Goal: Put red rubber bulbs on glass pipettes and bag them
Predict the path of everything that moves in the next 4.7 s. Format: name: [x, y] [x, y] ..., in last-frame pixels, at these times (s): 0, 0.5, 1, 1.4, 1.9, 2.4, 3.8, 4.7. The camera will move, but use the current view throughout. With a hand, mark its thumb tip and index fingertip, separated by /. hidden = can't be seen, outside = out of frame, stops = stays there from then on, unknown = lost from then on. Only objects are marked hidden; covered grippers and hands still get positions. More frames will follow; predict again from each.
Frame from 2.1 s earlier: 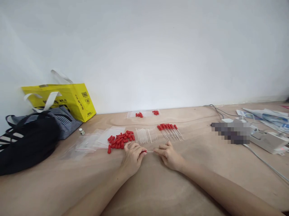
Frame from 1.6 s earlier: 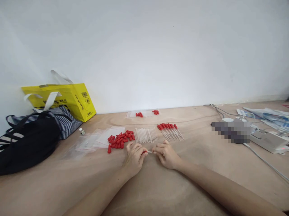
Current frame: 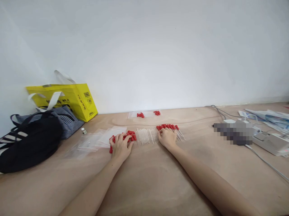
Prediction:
red rubber bulb: hidden hidden hidden [135, 138] [147, 149] [146, 146] [150, 154] [148, 136]
glass pipette: hidden hidden [160, 135] [162, 138] [163, 139] [155, 147] [155, 154] [157, 140]
left hand: [132, 141]/[131, 138] [135, 139]/[136, 136] [135, 139]/[137, 138] [136, 139]/[138, 135] [145, 150]/[151, 146] [146, 148]/[148, 148] [151, 154]/[152, 157] [142, 146]/[140, 134]
right hand: [160, 132]/[161, 134] [157, 132]/[159, 135] [163, 137]/[164, 139] [168, 142]/[163, 140] [167, 143]/[163, 142] [159, 149]/[155, 149] [156, 153]/[154, 157] [161, 141]/[159, 143]

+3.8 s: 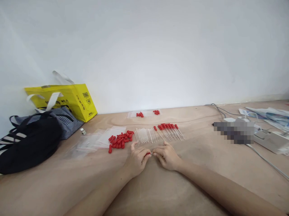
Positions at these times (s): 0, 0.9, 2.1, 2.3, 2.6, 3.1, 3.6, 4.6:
red rubber bulb: [149, 154] [147, 136] [156, 128] stops
glass pipette: [154, 154] [156, 140] hidden hidden [160, 136] stops
red rubber bulb: hidden hidden hidden [125, 140] [144, 151] [144, 149] [145, 149] [148, 157]
glass pipette: hidden hidden hidden hidden [157, 145] [157, 149] [153, 152] [153, 157]
left hand: [149, 153]/[151, 157] [141, 145]/[139, 134] [130, 137]/[130, 139] [129, 137]/[128, 138] [142, 152]/[142, 152] [145, 151]/[146, 152] [147, 149]/[149, 149] [150, 158]/[152, 160]
right hand: [155, 153]/[153, 156] [160, 141]/[159, 143] [156, 133]/[158, 136] [156, 134]/[158, 134] [163, 147]/[163, 150] [163, 150]/[159, 151] [157, 154]/[154, 156] [156, 157]/[154, 160]

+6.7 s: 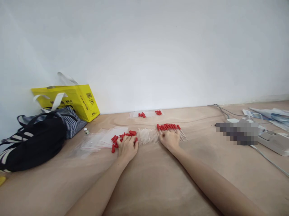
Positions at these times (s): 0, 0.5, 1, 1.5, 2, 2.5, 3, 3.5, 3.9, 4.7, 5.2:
red rubber bulb: hidden [139, 139] [143, 147] [147, 148] [147, 150] [149, 153] [149, 152] [158, 127] stops
glass pipette: hidden hidden hidden [154, 148] [155, 150] [155, 153] [155, 153] [164, 134] [163, 134] hidden hidden
red rubber bulb: hidden hidden hidden hidden hidden hidden hidden hidden hidden [135, 141] [140, 147]
left hand: [137, 141]/[137, 140] [137, 143]/[139, 139] [145, 148]/[146, 148] [148, 150]/[150, 150] [148, 151]/[150, 154] [150, 154]/[151, 157] [149, 153]/[151, 156] [138, 143]/[138, 134] [135, 142]/[130, 135] [136, 140]/[136, 140] [141, 147]/[141, 147]
right hand: [163, 134]/[164, 137] [161, 134]/[161, 136] [162, 135]/[162, 135] [163, 150]/[153, 146] [162, 150]/[154, 150] [160, 153]/[157, 156] [157, 152]/[154, 155] [167, 137]/[164, 135] [166, 133]/[168, 132] [157, 133]/[159, 136] [165, 144]/[162, 144]

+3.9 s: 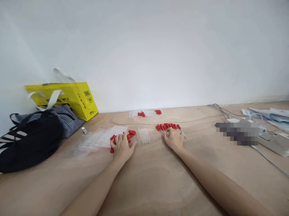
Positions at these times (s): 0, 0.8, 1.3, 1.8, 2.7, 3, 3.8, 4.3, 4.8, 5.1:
red rubber bulb: hidden [134, 141] [139, 147] [143, 146] [146, 151] [147, 152] [157, 126] stops
glass pipette: hidden hidden [160, 141] [153, 146] [154, 150] [154, 152] [163, 134] [164, 135] hidden hidden
left hand: [134, 142]/[129, 135] [136, 140]/[136, 140] [141, 147]/[141, 147] [146, 147]/[148, 144] [148, 151]/[149, 153] [149, 153]/[149, 155] [138, 142]/[135, 133] [130, 141]/[126, 135] [134, 128]/[136, 131] [136, 132]/[135, 135]
right hand: [166, 132]/[167, 132] [156, 133]/[159, 136] [165, 144]/[162, 144] [160, 149]/[155, 148] [163, 151]/[156, 151] [159, 151]/[154, 155] [166, 137]/[163, 137] [170, 134]/[171, 134] [156, 135]/[158, 135] [157, 134]/[159, 136]

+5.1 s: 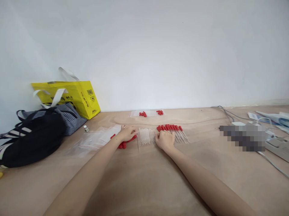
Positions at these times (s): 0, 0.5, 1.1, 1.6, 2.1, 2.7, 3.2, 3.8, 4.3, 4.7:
red rubber bulb: hidden [133, 140] [135, 140] [133, 139] [142, 154] [144, 149] [144, 150] [147, 156] [148, 158] [145, 152]
glass pipette: hidden hidden [141, 144] [141, 144] [156, 153] [155, 148] [153, 150] [154, 155] [155, 157] [153, 151]
left hand: [137, 132]/[136, 135] [137, 142]/[132, 142] [135, 142]/[136, 140] [132, 141]/[135, 136] [140, 154]/[141, 153] [143, 151]/[144, 150] [145, 151]/[147, 150] [148, 156]/[148, 158] [148, 157]/[149, 160] [147, 152]/[147, 154]
right hand: [158, 135]/[160, 137] [152, 137]/[155, 138] [145, 147]/[147, 148] [144, 146]/[147, 147] [164, 153]/[166, 156] [159, 148]/[159, 150] [157, 152]/[154, 154] [158, 155]/[155, 157] [156, 156]/[154, 160] [158, 153]/[154, 154]

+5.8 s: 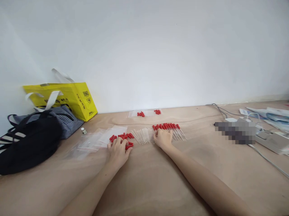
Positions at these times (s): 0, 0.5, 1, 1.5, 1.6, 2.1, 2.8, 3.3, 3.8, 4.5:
red rubber bulb: [130, 145] [134, 145] [144, 149] [144, 148] [144, 148] [146, 154] [148, 156] [143, 149] [155, 128] [155, 128]
glass pipette: hidden hidden [157, 146] [154, 148] [153, 149] [154, 154] [155, 156] [153, 149] [158, 134] hidden
left hand: [130, 147]/[127, 146] [133, 146]/[132, 147] [143, 151]/[147, 150] [144, 150]/[147, 149] [145, 150]/[146, 150] [147, 154]/[149, 156] [150, 156]/[151, 159] [145, 152]/[146, 147] [128, 144]/[127, 139] [130, 142]/[132, 142]
right hand: [157, 133]/[158, 135] [158, 134]/[159, 135] [163, 149]/[156, 147] [159, 151]/[152, 148] [158, 152]/[151, 150] [160, 154]/[155, 156] [158, 155]/[153, 157] [157, 151]/[154, 150] [159, 133]/[159, 135] [153, 135]/[155, 136]

